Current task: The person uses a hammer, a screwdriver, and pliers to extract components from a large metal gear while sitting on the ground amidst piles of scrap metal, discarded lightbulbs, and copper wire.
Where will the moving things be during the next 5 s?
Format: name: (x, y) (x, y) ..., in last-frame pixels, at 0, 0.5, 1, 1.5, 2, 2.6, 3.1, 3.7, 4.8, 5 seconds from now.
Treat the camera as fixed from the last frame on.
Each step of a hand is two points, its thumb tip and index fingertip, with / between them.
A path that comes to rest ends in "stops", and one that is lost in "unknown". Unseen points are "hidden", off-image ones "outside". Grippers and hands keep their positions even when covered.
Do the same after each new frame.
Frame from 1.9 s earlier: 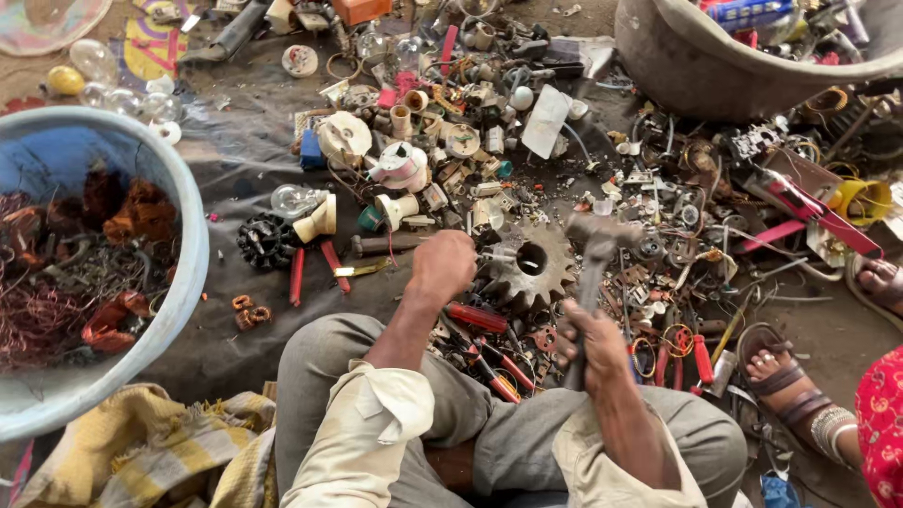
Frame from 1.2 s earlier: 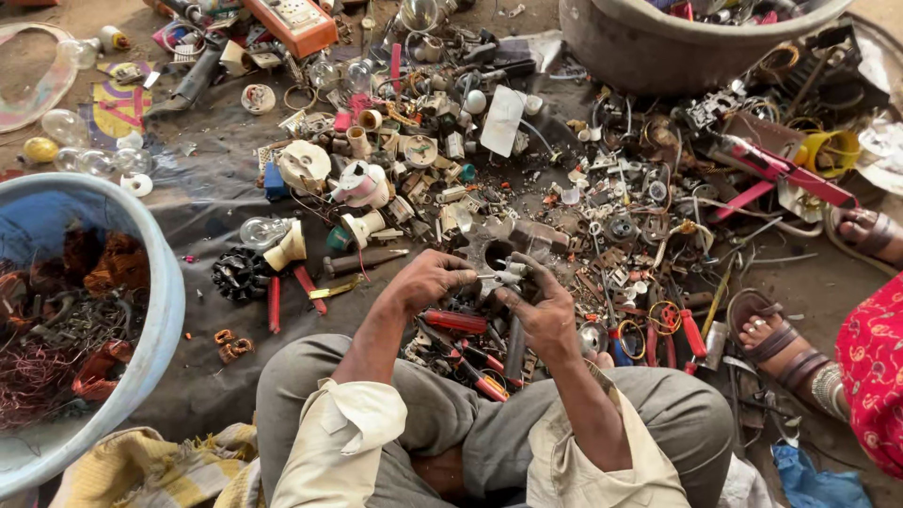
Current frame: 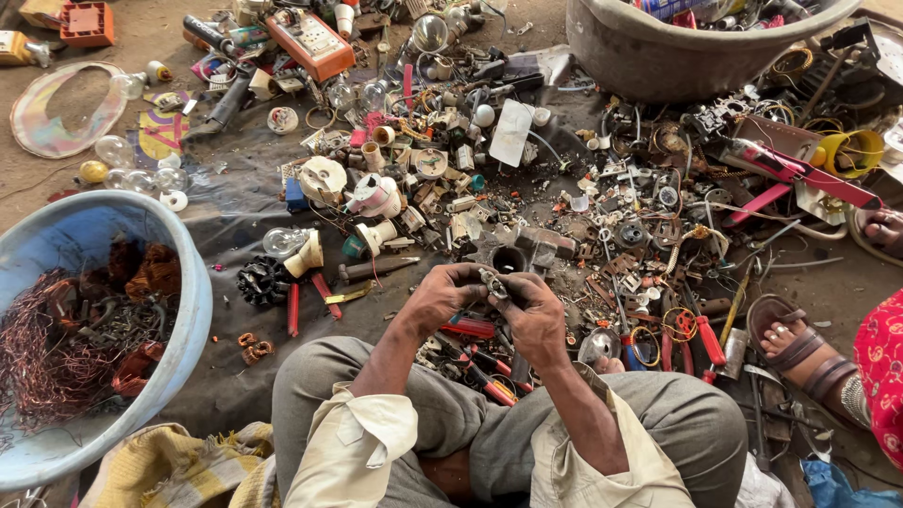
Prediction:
metal hammer: (525, 313) (525, 313) (525, 313) (525, 313) (530, 293) (512, 290) (642, 308) (540, 253) (519, 323) (519, 323)
small blue-handled screwdriver: hidden hidden hidden hidden (467, 273) (469, 273) (471, 272) hidden (456, 245) (450, 243)
small silver metal component: (494, 284) (489, 287) (501, 278) (489, 271) (483, 264) (483, 267) (484, 265) (482, 266) hidden hidden
left hand: (489, 290)/(498, 278) (486, 284)/(495, 276) (485, 290)/(491, 274) (465, 282)/(461, 291) (455, 285)/(455, 292) (457, 285)/(462, 289) (461, 287)/(460, 289) (463, 287)/(460, 288) (454, 248)/(456, 256) (449, 247)/(452, 256)
right hand: (492, 299)/(493, 282) (491, 302)/(492, 282) (502, 293)/(501, 281) (518, 285)/(522, 265) (528, 302)/(534, 301) (524, 318)/(539, 313) (659, 311)/(609, 284) (549, 294)/(543, 295) (544, 197)/(542, 193) (530, 190)/(524, 185)

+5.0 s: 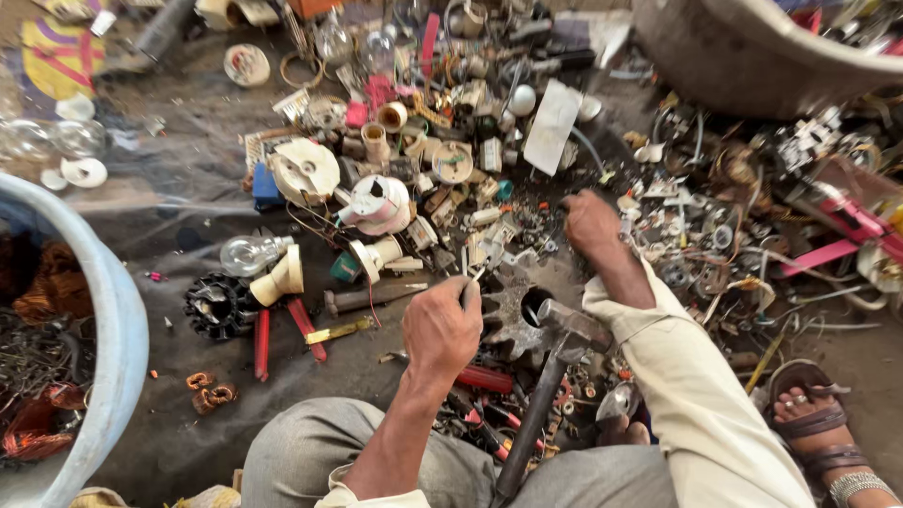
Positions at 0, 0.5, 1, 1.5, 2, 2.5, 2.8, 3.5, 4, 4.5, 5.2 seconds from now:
metal hammer: (547, 384) (547, 384) (547, 384) (555, 390) (568, 390) (592, 357) (572, 357) (628, 347) (606, 367) (610, 374) (557, 341)
small blue-handled screwdriver: (476, 277) (481, 297) (491, 298) (507, 299) (481, 307) (493, 309) hidden hidden hidden hidden hidden
left hand: (476, 284)/(474, 292) (477, 303)/(473, 303) (487, 296)/(480, 296) (499, 306)/(504, 300) (480, 310)/(475, 305) (465, 317)/(469, 327) (475, 317)/(474, 323) (484, 312)/(483, 320) (490, 318)/(484, 320) (484, 310)/(484, 324) (478, 310)/(480, 326)
right hand: (563, 203)/(555, 194) (786, 131)/(772, 127) (551, 389)/(579, 363) (528, 390)/(528, 389) (547, 375)/(540, 383) (568, 373)/(579, 368) (566, 383)/(569, 372) (602, 383)/(609, 352) (566, 372)/(578, 360) (563, 378)/(577, 377) (552, 362)/(558, 357)

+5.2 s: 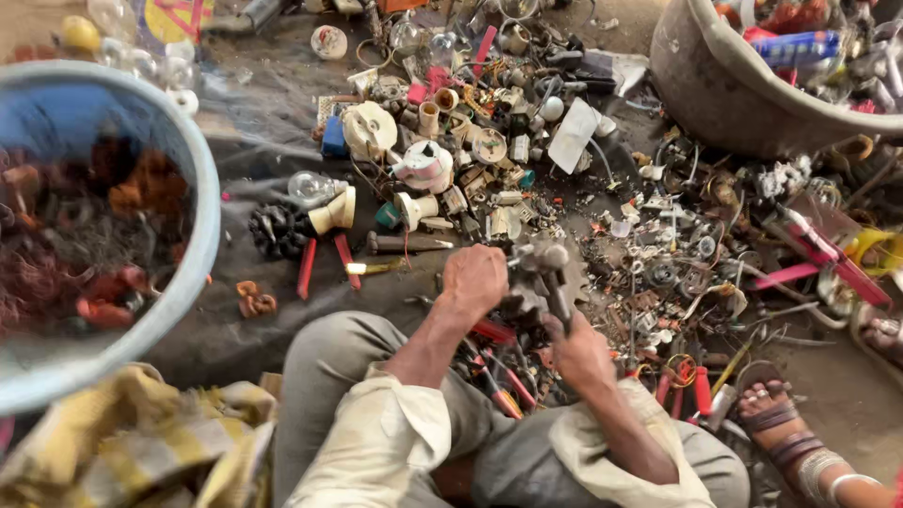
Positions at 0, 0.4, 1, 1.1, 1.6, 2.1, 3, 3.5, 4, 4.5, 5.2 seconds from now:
metal hammer: (556, 296) (591, 301) (584, 330) (606, 344) stops
small blue-handled screwdriver: hidden hidden hidden hidden hidden (513, 259) (503, 232) (509, 233) (514, 235) (516, 239) (503, 232)
left hand: (489, 271)/(488, 285) (485, 264)/(484, 266) (499, 254)/(486, 253) (491, 258)/(487, 261) (492, 254)/(487, 257) (512, 259)/(503, 256) (509, 233)/(505, 232) (511, 234)/(505, 232) (508, 238)/(504, 239) (506, 241)/(503, 242) (494, 235)/(490, 234)
right hand: (549, 318)/(553, 316) (579, 311)/(573, 323) (560, 335)/(581, 316) (529, 374)/(534, 357) (508, 421)/(496, 412) (748, 248)/(732, 248) (517, 272)/(520, 267) (711, 168)/(706, 171) (579, 287)/(581, 279) (614, 255)/(610, 256) (497, 308)/(525, 263)

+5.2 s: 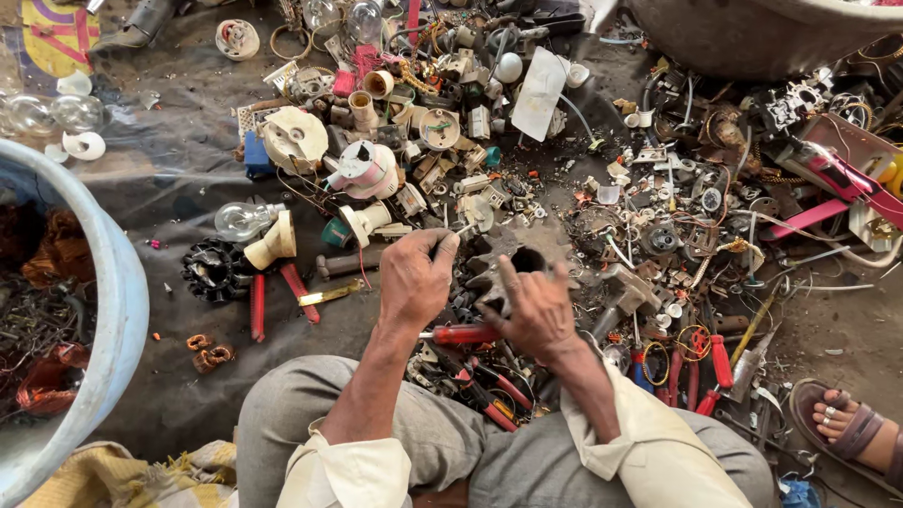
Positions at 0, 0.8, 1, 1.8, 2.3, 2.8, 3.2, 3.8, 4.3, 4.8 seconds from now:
large metal gear: (522, 271) (545, 202) (534, 202) (531, 199) (529, 197) stops
small blue-handled screwdriver: (460, 233) (414, 294) (403, 308) stops
large red-handled screwdriver: (464, 334) (464, 334) (464, 334) (464, 334) (464, 334) (464, 334) (464, 334) (469, 353) stops
left hand: (453, 236)/(451, 233) (449, 291)/(444, 280) (491, 261)/(487, 260) (454, 245)/(455, 243) (489, 266)/(480, 268) (491, 250)/(486, 248) (499, 295)/(491, 301) (475, 285)/(471, 300) (466, 276)/(459, 289) (462, 253)/(465, 244)
right hand: (480, 307)/(503, 254) (558, 163)/(557, 166) (542, 168)/(540, 168) (535, 163)/(538, 164) (532, 164)/(535, 163) (528, 163)/(534, 164) stops

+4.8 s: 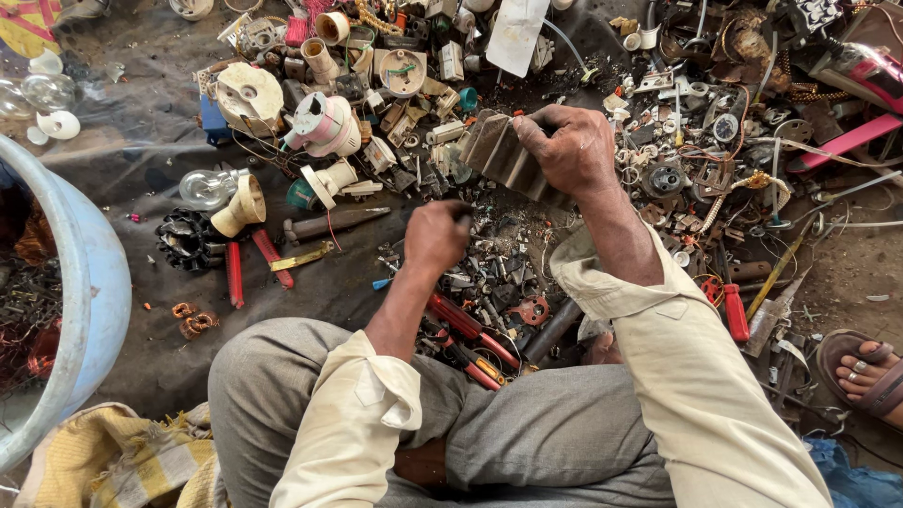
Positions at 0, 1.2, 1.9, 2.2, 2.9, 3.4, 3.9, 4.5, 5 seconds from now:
large metal gear: (519, 158) (516, 170) (517, 172) (514, 179) (551, 225) (556, 216) (546, 231) (540, 240) (540, 240)
left hand: (466, 220)/(471, 211) (473, 201)/(477, 201) (504, 310)/(484, 315) (479, 267)/(458, 268) (475, 231)/(457, 236) (461, 208)/(457, 218) (454, 188)/(469, 184) (478, 217)/(495, 214) (501, 227)/(510, 224)
right hand: (517, 122)/(526, 123) (505, 144)/(521, 134) (506, 148)/(520, 137) (498, 178)/(521, 160) (498, 252)/(533, 211) (497, 226)/(538, 198) (492, 259)/(524, 221) (508, 271)/(512, 256) (719, 168)/(740, 144)

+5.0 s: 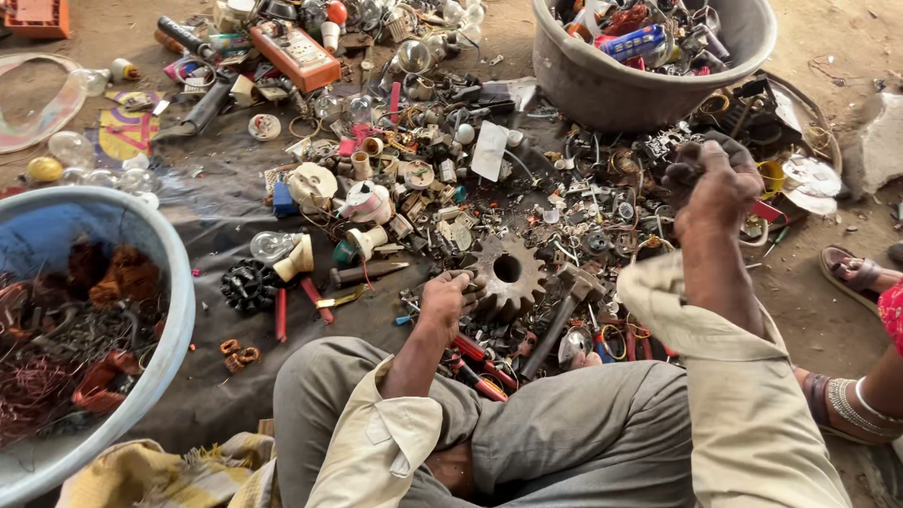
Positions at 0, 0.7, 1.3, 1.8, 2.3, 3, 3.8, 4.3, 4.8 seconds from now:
red and black pliers: (491, 370) (491, 370) (491, 370) (466, 337) (457, 318) (461, 347) (458, 340) (451, 342) (450, 347)
left hand: (464, 277)/(471, 274) (474, 265)/(475, 266) (420, 265)/(420, 267) (382, 261)/(382, 267) (405, 259)/(408, 267) (477, 274)/(478, 273) (405, 270)/(407, 269) (398, 275)/(400, 278) (395, 276)/(398, 281)
right hand: (597, 200)/(605, 190) (524, 295)/(528, 295) (464, 310)/(466, 305) (468, 334)/(477, 338) (463, 317)/(444, 304) (437, 340)/(435, 338) (463, 366)/(449, 345) (456, 369)/(447, 351) (455, 374)/(447, 352)

